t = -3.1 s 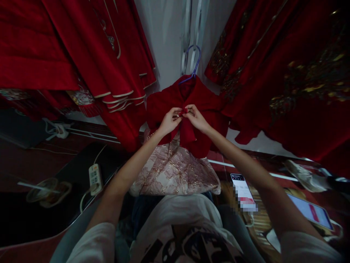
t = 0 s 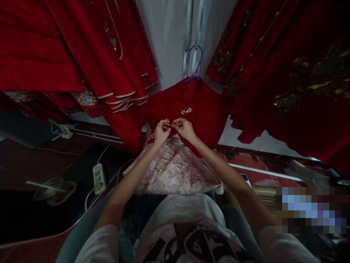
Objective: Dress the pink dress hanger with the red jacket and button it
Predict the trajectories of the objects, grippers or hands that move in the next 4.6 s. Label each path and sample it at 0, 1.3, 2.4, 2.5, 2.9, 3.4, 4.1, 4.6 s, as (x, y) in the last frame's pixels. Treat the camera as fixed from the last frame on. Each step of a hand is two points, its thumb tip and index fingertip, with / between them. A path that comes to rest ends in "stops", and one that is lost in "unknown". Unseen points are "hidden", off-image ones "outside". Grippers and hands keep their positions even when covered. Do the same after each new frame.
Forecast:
left hand: (169, 129)/(169, 123) (169, 125)/(169, 122) (165, 139)/(158, 129) (165, 139)/(160, 130) (170, 137)/(168, 133) (166, 134)/(164, 130) (172, 137)/(172, 136) (173, 138)/(173, 136)
right hand: (175, 125)/(173, 123) (173, 123)/(173, 121) (181, 141)/(182, 139) (180, 142)/(181, 140) (182, 143)/(183, 141) (185, 138)/(187, 136) (176, 135)/(175, 134) (176, 135)/(175, 134)

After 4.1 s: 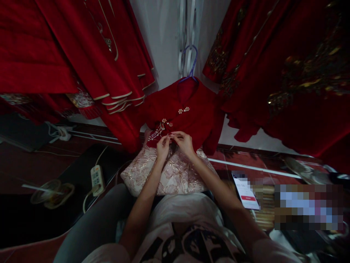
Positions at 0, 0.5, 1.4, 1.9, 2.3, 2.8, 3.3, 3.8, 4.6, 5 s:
right hand: (173, 135)/(172, 134) (173, 135)/(172, 134) (172, 135)/(172, 134) (173, 136)/(171, 135) (180, 136)/(179, 135) (174, 142)/(174, 136) (175, 141)/(174, 137) (174, 142)/(175, 138) stops

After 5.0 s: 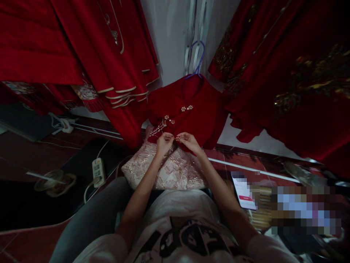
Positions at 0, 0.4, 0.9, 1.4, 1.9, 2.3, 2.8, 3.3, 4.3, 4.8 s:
red jacket with flower buttons: (186, 115) (187, 115) (186, 115) (186, 115) (186, 115) (187, 115) (188, 115) (189, 116) (187, 114) (192, 99)
left hand: (174, 137)/(173, 136) (173, 121)/(174, 123) (169, 119)/(170, 118) (170, 120)/(169, 119) (171, 120)/(169, 119) (180, 113)/(183, 112) (187, 111)/(185, 104) (187, 110)/(188, 110) (187, 107)/(186, 109) (168, 100)/(165, 86)
right hand: (178, 139)/(177, 137) (181, 141)/(179, 139) (180, 141)/(179, 139) (180, 140)/(179, 139) (182, 140)/(182, 140) (183, 140)/(184, 140) (184, 141)/(185, 141) (183, 142)/(185, 141) (188, 120)/(190, 122) (185, 105)/(199, 100)

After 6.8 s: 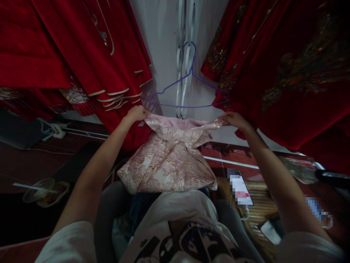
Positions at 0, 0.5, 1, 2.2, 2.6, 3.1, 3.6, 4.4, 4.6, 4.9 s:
red jacket with flower buttons: (139, 137) (139, 137) (139, 137) (139, 137) (139, 137) (139, 137) (139, 137) (141, 136) (138, 133) (139, 120)
left hand: (149, 113)/(148, 114) (182, 118)/(180, 120) (179, 124)/(179, 125) (179, 122)/(179, 123) (184, 122)/(183, 124) (149, 106)/(150, 107) (156, 95)/(157, 96) (150, 131)/(144, 127) (145, 114)/(140, 115) (150, 85)/(149, 87)
right hand: (218, 114)/(222, 117) (215, 97)/(215, 98) (231, 104)/(230, 105) (231, 104)/(232, 105) (228, 95)/(228, 96) (216, 90)/(215, 84) (217, 88)/(216, 89) (216, 88)/(223, 92) stops

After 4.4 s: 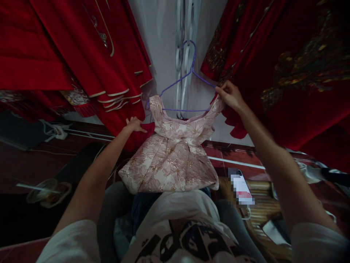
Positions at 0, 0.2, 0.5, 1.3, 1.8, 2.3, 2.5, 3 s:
red jacket with flower buttons: (141, 136) (137, 134) (138, 121) (153, 118) (155, 109) (181, 101) (182, 101) (189, 99)
left hand: (150, 131)/(144, 127) (145, 114)/(139, 115) (149, 86)/(148, 88) (163, 83)/(164, 84) (165, 72)/(165, 79) (166, 77)/(167, 82) stops
right hand: (215, 87)/(222, 92) (215, 88)/(222, 92) (216, 86)/(222, 90) (196, 107)/(194, 110) (183, 99)/(179, 100) (186, 97)/(191, 93) (191, 95)/(193, 90) (217, 89)/(215, 85)

